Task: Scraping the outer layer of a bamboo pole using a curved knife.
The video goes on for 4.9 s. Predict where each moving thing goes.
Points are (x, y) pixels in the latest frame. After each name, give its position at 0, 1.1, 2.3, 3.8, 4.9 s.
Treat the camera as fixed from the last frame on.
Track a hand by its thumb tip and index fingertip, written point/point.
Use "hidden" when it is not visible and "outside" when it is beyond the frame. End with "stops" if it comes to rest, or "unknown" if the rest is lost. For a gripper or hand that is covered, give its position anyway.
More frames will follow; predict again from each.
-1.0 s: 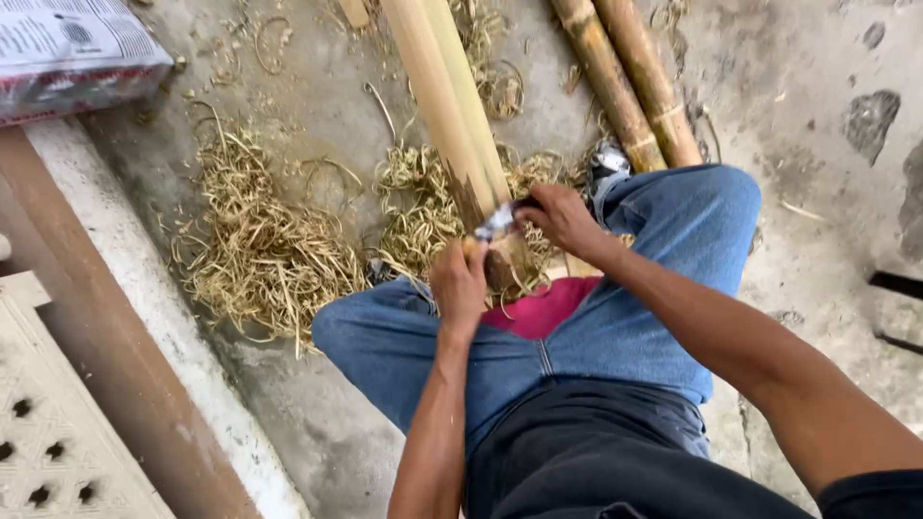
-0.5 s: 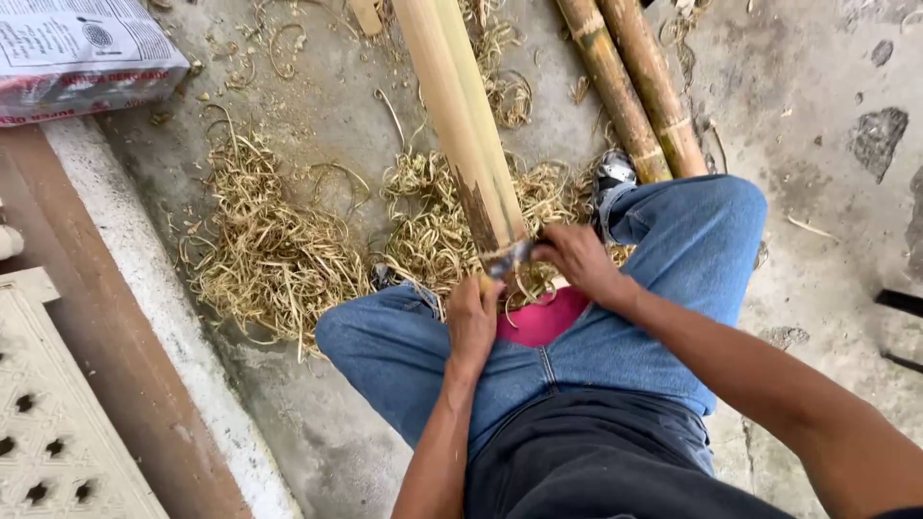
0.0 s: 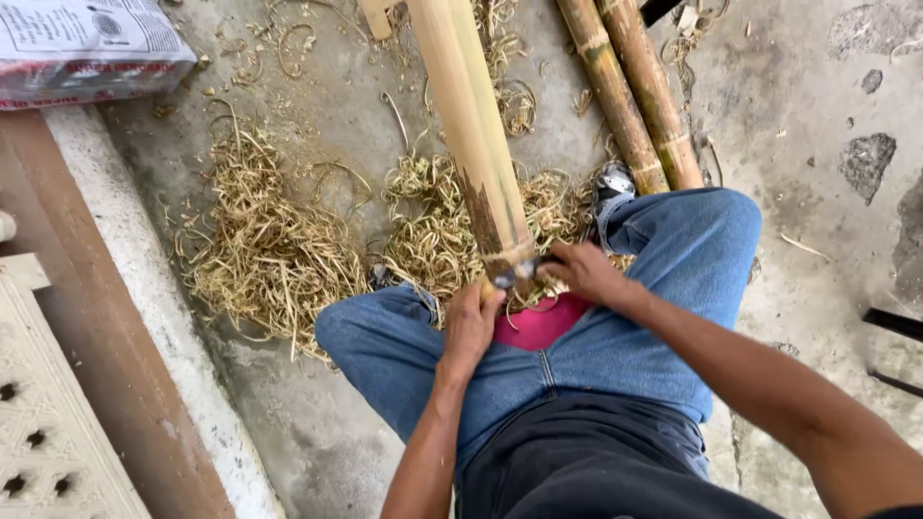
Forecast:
curved knife with a yellow handle: (515, 272) (527, 263) (521, 238) (518, 239) (536, 282)
left hand: (502, 292)/(485, 282) (517, 287)/(496, 291) (506, 271)/(488, 270) (501, 259)/(489, 260) (524, 305)/(505, 303)
right hand: (541, 261)/(556, 254) (546, 261)/(562, 253) (535, 245)/(553, 236) (536, 239)/(544, 233) (557, 279)/(555, 269)

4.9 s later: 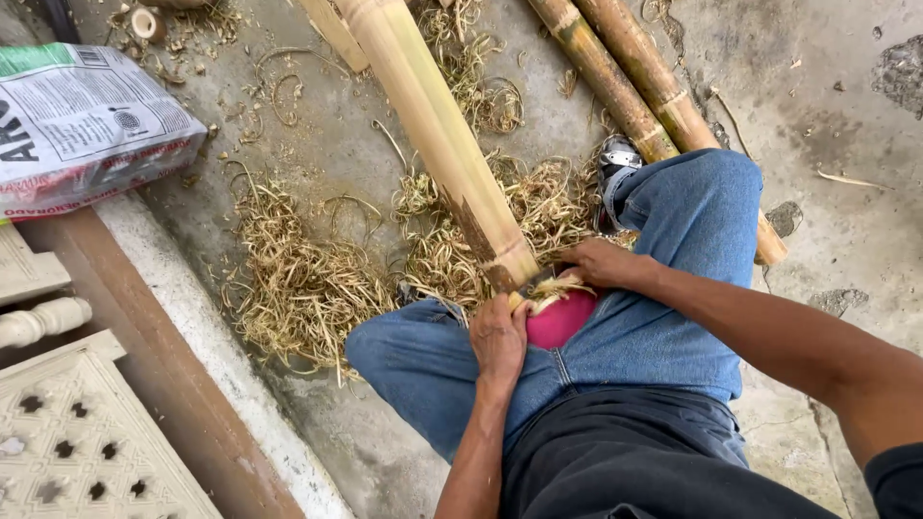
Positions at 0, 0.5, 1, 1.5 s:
curved knife with a yellow handle: (537, 281) (477, 172) (506, 238) (498, 239)
left hand: (526, 306)/(507, 307) (464, 203)/(449, 207) (496, 268)/(483, 270) (486, 259)/(472, 259)
right hand: (558, 275)/(556, 264) (491, 170)/(499, 167) (529, 230)/(539, 224) (521, 231)/(534, 227)

